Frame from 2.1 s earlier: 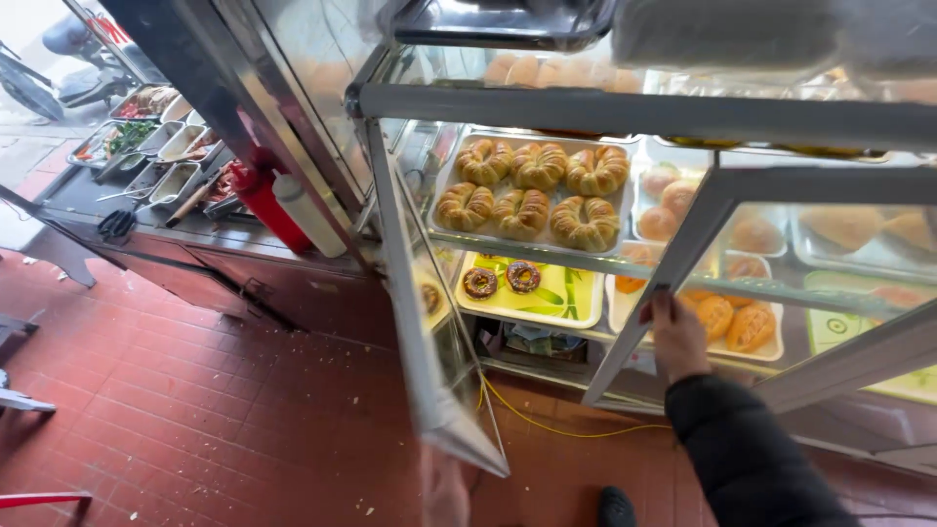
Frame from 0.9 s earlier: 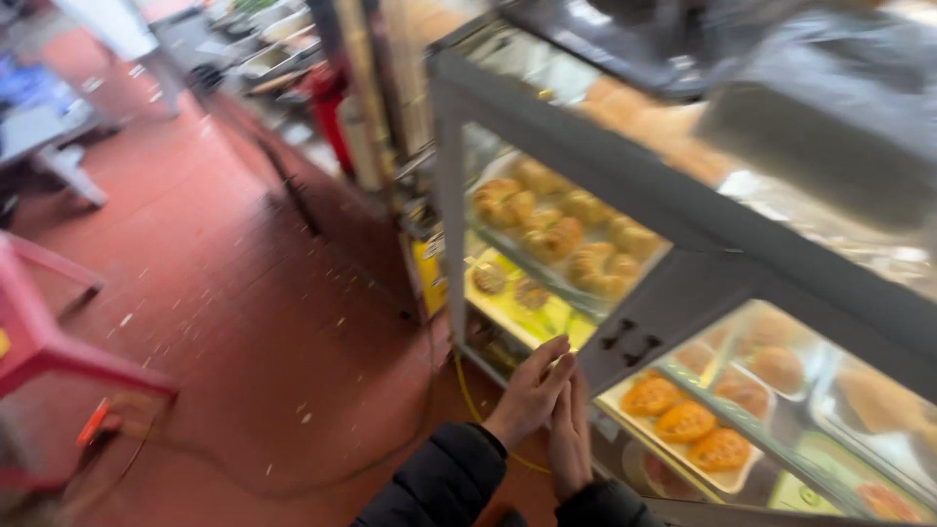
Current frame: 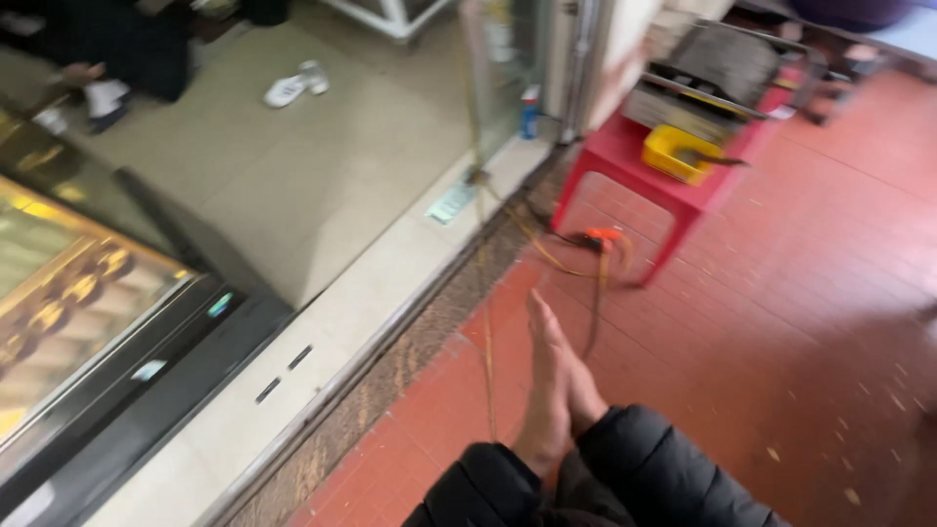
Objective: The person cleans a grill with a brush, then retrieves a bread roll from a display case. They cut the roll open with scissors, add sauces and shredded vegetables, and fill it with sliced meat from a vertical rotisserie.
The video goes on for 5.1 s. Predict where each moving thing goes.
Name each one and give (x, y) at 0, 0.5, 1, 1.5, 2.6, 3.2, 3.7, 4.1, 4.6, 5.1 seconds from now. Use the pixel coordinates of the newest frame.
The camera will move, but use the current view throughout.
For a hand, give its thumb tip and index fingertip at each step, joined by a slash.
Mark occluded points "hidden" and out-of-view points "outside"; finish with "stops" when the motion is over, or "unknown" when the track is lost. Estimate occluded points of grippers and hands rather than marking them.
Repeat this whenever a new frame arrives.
left hand: (593, 372)/(561, 309) (372, 75)/(377, 75) outside outside outside outside outside outside outside outside
right hand: (553, 331)/(540, 304) (395, 117)/(386, 128) outside/(265, 10) outside outside outside outside outside outside outside

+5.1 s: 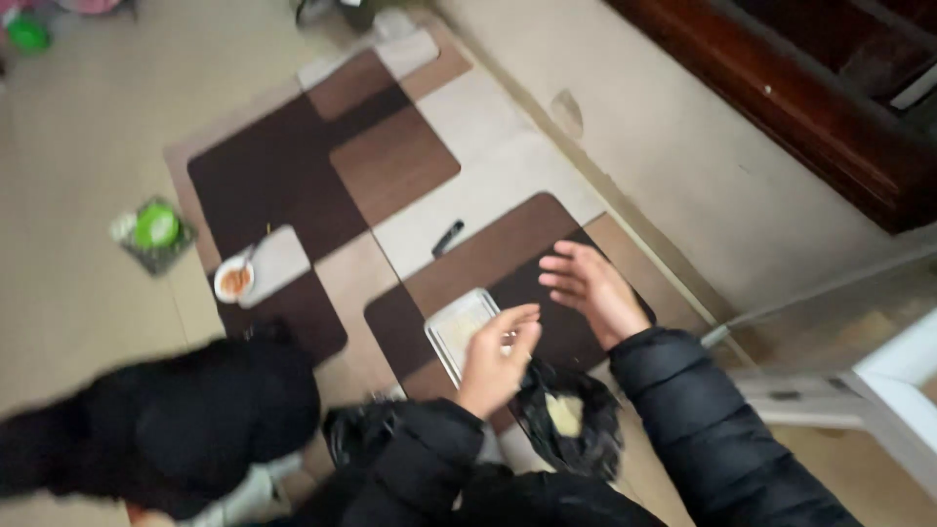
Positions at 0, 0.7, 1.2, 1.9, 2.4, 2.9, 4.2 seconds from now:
left hand: (535, 325)/(538, 306) (501, 130)/(492, 114) (352, 28)/(355, 39) (252, 59)/(258, 56) outside outside (518, 367)/(572, 396)
right hand: (577, 253)/(558, 246) (498, 100)/(489, 107) (378, 55)/(371, 70) (251, 74)/(284, 66) (320, 53)/(343, 61) outside (521, 463)/(549, 501)

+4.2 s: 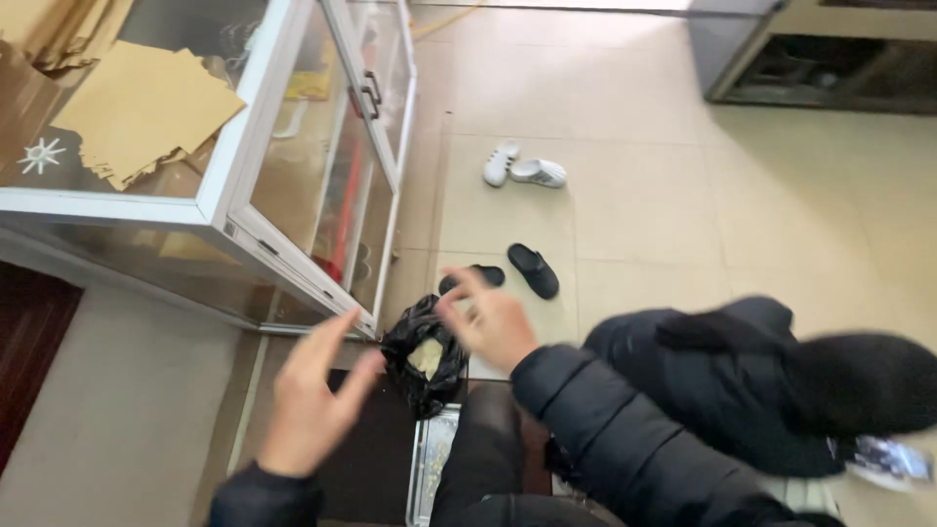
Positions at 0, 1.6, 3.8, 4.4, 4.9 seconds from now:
left hand: (378, 359)/(357, 308) (305, 102)/(263, 59) outside outside outside
right hand: (441, 307)/(440, 274) (555, 65)/(547, 73) outside outside outside

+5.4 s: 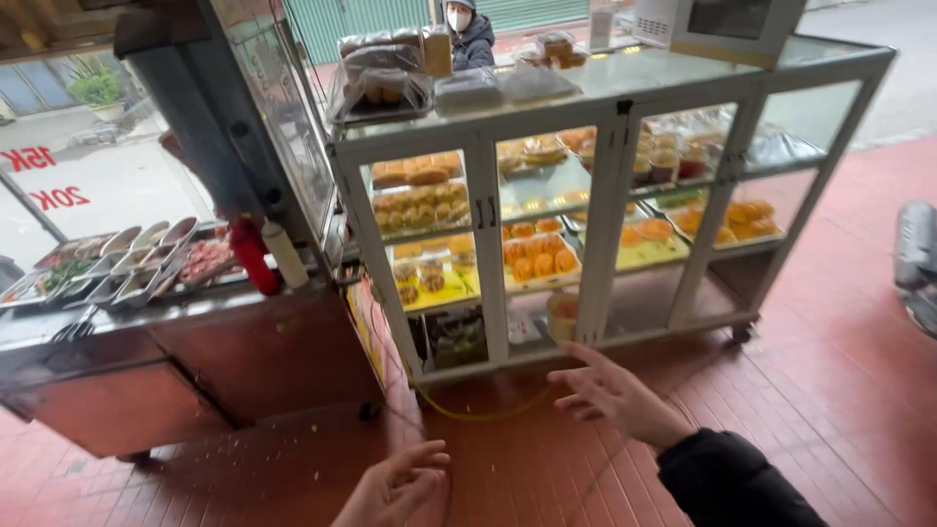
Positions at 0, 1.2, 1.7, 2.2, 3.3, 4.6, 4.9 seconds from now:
golden bread roll: hidden (379, 87) (388, 96) (386, 147) (224, 310) (122, 273) (149, 253)
dark-handled kitchen scissors: (78, 326) (78, 326) (78, 326) (78, 326) (78, 326) (3, 342) (75, 289)
left hand: (437, 473)/(446, 443) (406, 100)/(405, 96) (388, 107)/(382, 115) (386, 157)/(361, 145) (157, 362)/(152, 362) (17, 352)/(13, 354) (75, 302)/(92, 302)
right hand: (571, 383)/(558, 347) (463, 104)/(462, 81) (462, 106)/(463, 86) (469, 127)/(475, 122) (218, 284)/(204, 315) (126, 251)/(129, 267) (155, 232)/(151, 248)

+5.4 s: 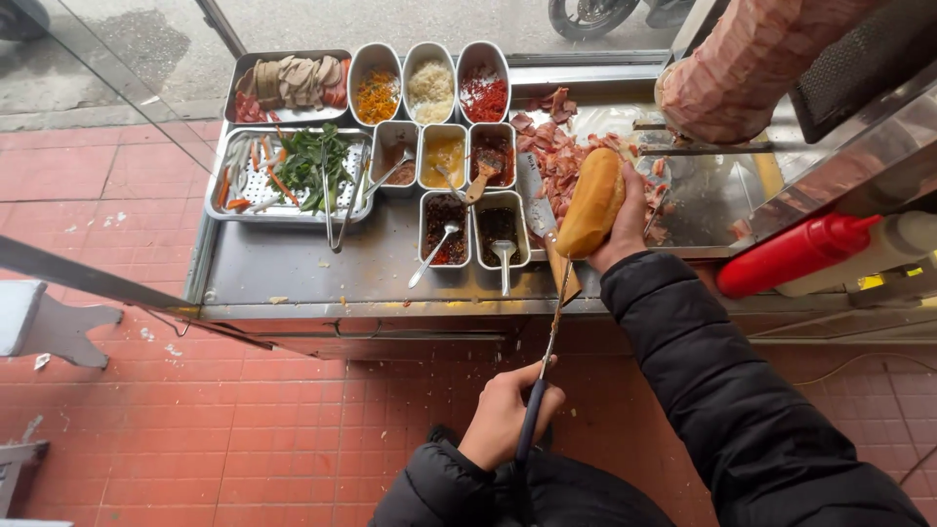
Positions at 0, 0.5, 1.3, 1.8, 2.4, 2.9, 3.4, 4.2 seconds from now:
golden bread roll: (590, 203) (699, 333) (806, 406) (797, 401) (800, 390) (827, 404) (824, 407) (818, 399)
dark-handled kitchen scissors: (546, 366) (581, 355) (696, 278) (711, 267) (698, 298) (721, 270) (732, 318) (688, 249)
left hand: (557, 389)/(566, 377) (590, 374)/(602, 369) (669, 294)/(692, 293) (676, 294)/(665, 303) (652, 322)/(649, 336) (693, 294)/(708, 285) (693, 336)/(713, 336) (656, 275)/(656, 287)
right hand: (627, 162)/(587, 177) (742, 299)/(684, 295) (839, 366)/(769, 375) (833, 366)/(764, 370) (836, 355)/(768, 356) (864, 371)/(791, 371) (864, 375)/(792, 375) (857, 366)/(786, 365)

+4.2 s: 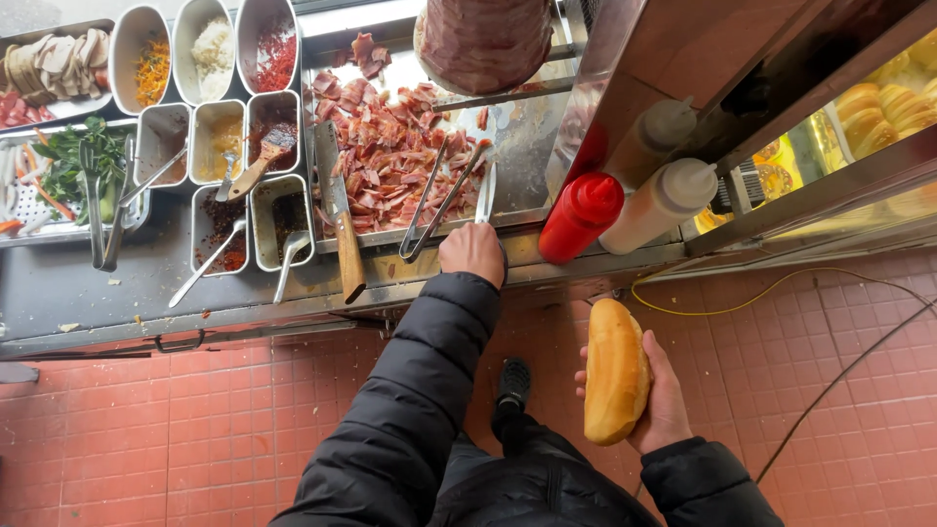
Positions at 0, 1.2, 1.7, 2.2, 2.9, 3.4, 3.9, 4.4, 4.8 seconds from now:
golden bread roll: (615, 372) (634, 375) (620, 375) (518, 338) (413, 259) (420, 251) (390, 304) (398, 308) (411, 311)
dark-handled kitchen scissors: (483, 220) (485, 249) (479, 270) (394, 351) (338, 426) (342, 441) (341, 395) (369, 396) (388, 382)
left hand: (480, 245)/(483, 258) (491, 265)/(484, 266) (479, 289)/(476, 299) (413, 388)/(430, 350) (343, 453)/(359, 436) (338, 475)/(369, 442) (344, 424)/(346, 438) (375, 419)/(358, 439) (399, 402)/(381, 422)
right hand: (650, 334)/(594, 335) (672, 339)/(613, 338) (656, 337)/(599, 336) (536, 288)/(496, 312) (448, 213)/(398, 224) (450, 210)/(413, 218) (414, 259)/(382, 276) (435, 279)/(386, 284) (444, 290)/(389, 305)

